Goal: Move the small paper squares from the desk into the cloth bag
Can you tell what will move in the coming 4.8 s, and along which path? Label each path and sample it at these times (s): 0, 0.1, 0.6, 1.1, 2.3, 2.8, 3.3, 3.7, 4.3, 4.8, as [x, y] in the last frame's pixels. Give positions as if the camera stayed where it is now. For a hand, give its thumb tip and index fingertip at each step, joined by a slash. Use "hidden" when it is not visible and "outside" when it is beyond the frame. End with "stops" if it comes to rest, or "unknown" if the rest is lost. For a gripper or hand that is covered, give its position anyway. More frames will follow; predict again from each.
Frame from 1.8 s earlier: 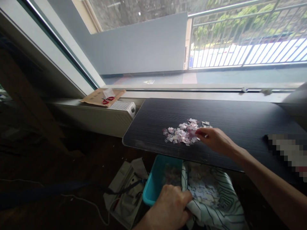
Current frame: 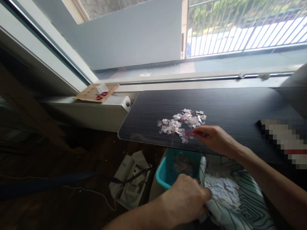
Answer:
pink translucent plastic scraper: [191, 134] [191, 137] [194, 133] [189, 137] [194, 156] [199, 125] [205, 126] [211, 127] [226, 149] [208, 124]
striped cloth bag: [231, 195] [231, 195] [232, 194] [231, 193] [231, 194] [226, 187] [229, 189] [225, 188] [224, 187] [223, 186]
left hand: [207, 209]/[202, 200] [207, 209]/[202, 199] [210, 209]/[203, 199] [209, 205]/[202, 198] [209, 201]/[201, 193] [206, 204]/[199, 195] [206, 203]/[200, 196] [201, 200]/[198, 193] [200, 195]/[196, 190] [200, 199]/[196, 192]
right hand: [198, 135]/[194, 136] [198, 136]/[195, 138] [201, 138]/[197, 138] [197, 140]/[192, 140] [204, 152]/[198, 153] [204, 126]/[200, 127] [212, 128]/[208, 130] [219, 129]/[215, 130] [236, 149]/[233, 153] [212, 124]/[209, 126]

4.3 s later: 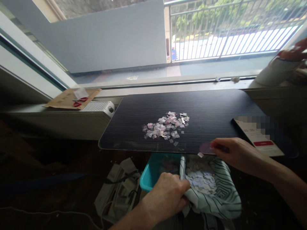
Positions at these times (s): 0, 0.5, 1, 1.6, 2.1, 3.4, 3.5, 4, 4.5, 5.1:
pink translucent plastic scraper: [207, 148] [190, 125] [195, 128] [195, 127] [206, 134] [180, 133] [184, 133] [190, 137] [183, 144] [185, 146]
teal plastic tub: [161, 172] [161, 172] [162, 171] [161, 171] [162, 172] [170, 172] stops
striped cloth bag: [208, 185] [207, 185] [208, 184] [209, 185] [209, 186] [218, 188] stops
left hand: [186, 197]/[183, 193] [186, 202]/[183, 195] [187, 198]/[183, 194] [186, 198]/[183, 194] [187, 198]/[183, 194] [198, 204]/[192, 196] [198, 204]/[192, 197] [200, 202]/[194, 195] [201, 203]/[195, 195] [200, 200]/[194, 192]
right hand: [215, 148]/[214, 151] [194, 125]/[192, 128] [201, 128]/[200, 130] [202, 127]/[201, 130] [210, 133]/[209, 135] [186, 134]/[183, 136] [188, 133]/[186, 134] [198, 137]/[194, 137] [189, 144]/[186, 146] [192, 147]/[188, 148]

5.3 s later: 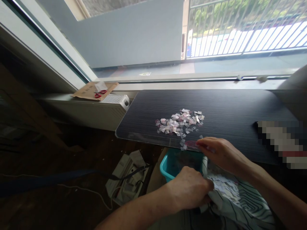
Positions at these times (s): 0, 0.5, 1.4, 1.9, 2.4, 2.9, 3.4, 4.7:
pink translucent plastic scraper: [193, 145] [188, 144] [200, 148] [205, 146] [192, 111] [204, 117] [202, 119] [226, 142]
teal plastic tub: [181, 167] [179, 166] [186, 167] [186, 167] [168, 168] [165, 167] [169, 166] [172, 164]
striped cloth bag: [233, 191] [229, 191] [238, 195] [239, 195] [212, 183] [209, 183] [215, 185] [218, 181]
left hand: [210, 200]/[205, 191] [207, 197]/[201, 189] [216, 200]/[209, 192] [216, 201]/[209, 192] [190, 203]/[185, 194] [185, 200]/[183, 190] [189, 199]/[187, 191] [195, 187]/[192, 185]
right hand: [200, 146]/[195, 148] [196, 146]/[192, 149] [211, 149]/[207, 149] [214, 154]/[208, 153] [196, 111]/[191, 113] [212, 120]/[205, 120] [209, 121]/[204, 123] [234, 144]/[231, 146]

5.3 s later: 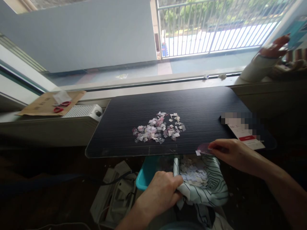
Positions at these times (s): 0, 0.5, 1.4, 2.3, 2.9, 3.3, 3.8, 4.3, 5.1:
pink translucent plastic scraper: [205, 148] [188, 135] [186, 135] [192, 132] [188, 136] [195, 134] [194, 137] [202, 136] [203, 150]
striped cloth bag: [199, 180] [202, 181] [200, 181] [200, 181] [200, 181] [201, 181] [203, 183] [205, 183] [202, 178]
left hand: [179, 191]/[177, 190] [180, 193]/[178, 190] [179, 195]/[177, 191] [180, 194]/[177, 192] [180, 194]/[177, 192] [181, 195]/[178, 192] [182, 197]/[179, 193] [183, 197]/[181, 194] [183, 191]/[181, 188]
right hand: [211, 150]/[209, 151] [194, 138]/[191, 139] [192, 136]/[189, 137] [195, 134]/[194, 134] [192, 138]/[191, 137] [199, 136]/[198, 137] [200, 137]/[199, 138] [207, 138]/[206, 139] [210, 152]/[210, 155]

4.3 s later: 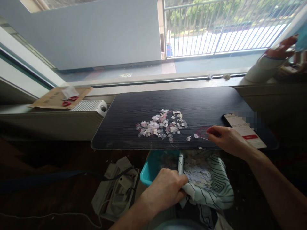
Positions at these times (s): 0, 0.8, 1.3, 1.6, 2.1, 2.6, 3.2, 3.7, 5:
pink translucent plastic scraper: [203, 133] [204, 146] [198, 135] [181, 136] [178, 142] [173, 142] [189, 132] [193, 137] [184, 142]
teal plastic tub: [160, 168] [159, 167] [176, 165] [170, 166] [165, 167] [159, 166] [147, 168] stops
striped cloth bag: [204, 178] [202, 173] [224, 184] [215, 181] [210, 179] [204, 177] [189, 173] stops
left hand: [183, 191]/[181, 188] [183, 185]/[181, 182] [203, 192]/[198, 185] [197, 192]/[191, 185] [191, 192]/[186, 185] [185, 192]/[180, 186] [170, 186]/[167, 185] stops
right hand: [208, 135]/[207, 136] [210, 148]/[211, 151] [204, 141]/[201, 140] [187, 140]/[182, 140] [185, 145]/[181, 147] [180, 142]/[177, 145] [194, 134]/[190, 134] [200, 137]/[197, 139] [191, 141]/[186, 142]

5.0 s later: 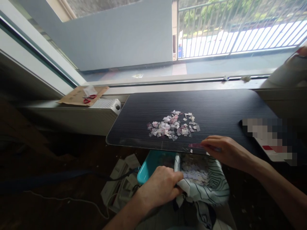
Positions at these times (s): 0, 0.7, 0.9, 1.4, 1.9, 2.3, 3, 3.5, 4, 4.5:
pink translucent plastic scraper: [196, 146] [193, 138] [194, 138] [195, 136] [209, 142] [216, 147] [216, 157] [190, 146] [185, 149] [181, 136]
teal plastic tub: [157, 167] [160, 166] [161, 167] [162, 166] [163, 166] [167, 166] [163, 166] [173, 165] [173, 165] [167, 165]
striped cloth bag: [201, 178] [205, 179] [206, 179] [207, 180] [208, 179] [215, 181] [208, 179] [219, 184] [221, 187] [214, 182]
left hand: [180, 188]/[177, 187] [183, 190]/[181, 186] [184, 191]/[181, 186] [184, 190]/[182, 186] [187, 189]/[183, 186] [192, 192]/[188, 187] [186, 188]/[183, 186] [200, 192]/[194, 186] [200, 192]/[195, 186] [193, 193]/[188, 186]
right hand: [204, 145]/[198, 146] [200, 140]/[196, 141] [200, 140]/[197, 141] [203, 139]/[200, 141] [219, 145]/[214, 147] [226, 151]/[221, 151] [224, 158]/[219, 161] [198, 146]/[193, 146] [194, 151]/[188, 151] [188, 142]/[182, 141]

